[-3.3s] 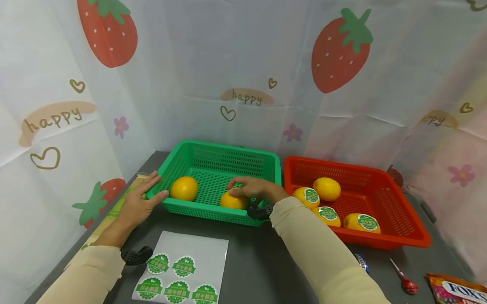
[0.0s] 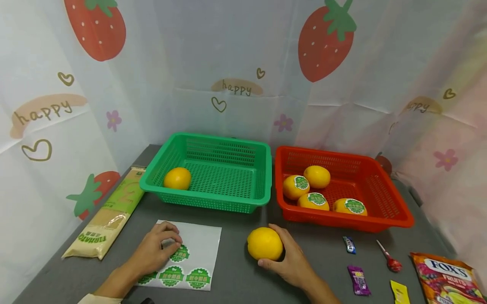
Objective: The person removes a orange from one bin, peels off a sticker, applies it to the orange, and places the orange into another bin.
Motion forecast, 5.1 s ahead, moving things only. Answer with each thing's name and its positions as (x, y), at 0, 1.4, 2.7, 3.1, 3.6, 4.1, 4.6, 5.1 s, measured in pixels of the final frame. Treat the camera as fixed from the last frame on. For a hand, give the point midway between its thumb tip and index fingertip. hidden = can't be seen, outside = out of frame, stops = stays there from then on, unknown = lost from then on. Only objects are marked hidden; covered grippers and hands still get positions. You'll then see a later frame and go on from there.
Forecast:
orange: (265, 245) (263, 246) (266, 249) (265, 248) (266, 248) (273, 250) (315, 202) (341, 177)
round green and white sticker: (179, 253) (264, 240) (268, 242) (268, 242) (268, 241) (275, 242) (317, 194) (343, 172)
left hand: (183, 236) (261, 222) (269, 227) (265, 229) (270, 233) (276, 241) (314, 195) (335, 171)
right hand: (259, 234) (261, 234) (262, 226) (266, 225) (332, 197) (373, 198) (376, 204) (376, 205)

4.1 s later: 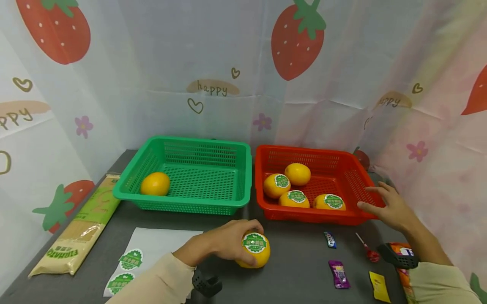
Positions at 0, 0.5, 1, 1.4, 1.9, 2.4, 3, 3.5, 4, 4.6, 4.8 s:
orange: (253, 251) (293, 200) (320, 174) (316, 183) (314, 188) stops
round green and white sticker: (255, 243) (295, 192) (322, 168) (317, 179) (314, 183) (311, 188) stops
left hand: (257, 242) (292, 193) (314, 168) (310, 179) (307, 188) (309, 162) (233, 147) (169, 155) (140, 173) (140, 180) (140, 180)
right hand: (351, 193) (354, 199) (354, 199) (355, 199) (355, 200) (355, 199) (355, 199) (355, 199) (355, 199) (333, 168) (306, 153)

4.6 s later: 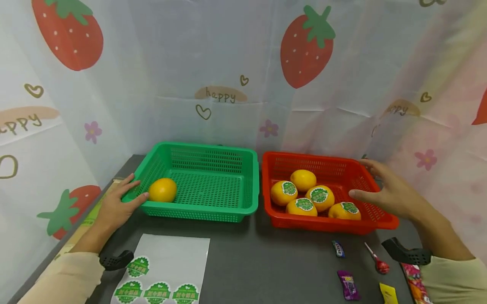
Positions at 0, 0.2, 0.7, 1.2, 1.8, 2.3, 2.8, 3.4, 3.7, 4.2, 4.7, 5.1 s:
orange: (162, 191) (162, 191) (162, 191) (162, 191) (160, 195) (172, 181) (216, 194) (246, 243) (248, 253) stops
round green and white sticker: (138, 267) (138, 267) (138, 267) (138, 267) (138, 267) (138, 267) (138, 267) (138, 267) (138, 267) (138, 267) (139, 265) (143, 256)
left hand: (148, 185) (148, 185) (147, 185) (149, 184) (148, 184) (146, 184) (147, 184) (147, 183) (141, 179) (146, 234) (149, 255) (149, 241)
right hand: (342, 176) (315, 161) (234, 154) (175, 170) (163, 190) (172, 177) (214, 188) (241, 233) (243, 240) stops

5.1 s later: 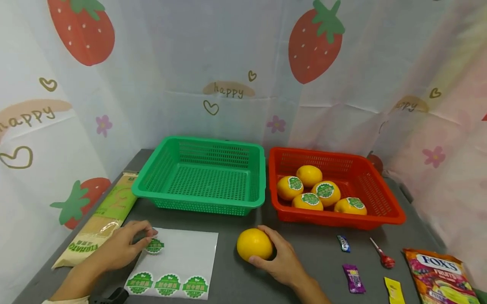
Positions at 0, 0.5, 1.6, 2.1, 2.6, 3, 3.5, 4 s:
orange: (254, 245) (254, 245) (258, 246) (255, 245) (254, 247) (256, 247) (257, 244) (298, 218)
round green and white sticker: (154, 246) (212, 228) (258, 239) (253, 238) (254, 241) (256, 241) (256, 239) (298, 210)
left hand: (159, 232) (211, 215) (260, 234) (256, 228) (252, 226) (254, 227) (260, 237) (297, 208)
right hand: (250, 233) (250, 234) (249, 235) (252, 231) (254, 226) (291, 213) (359, 199) (371, 208)

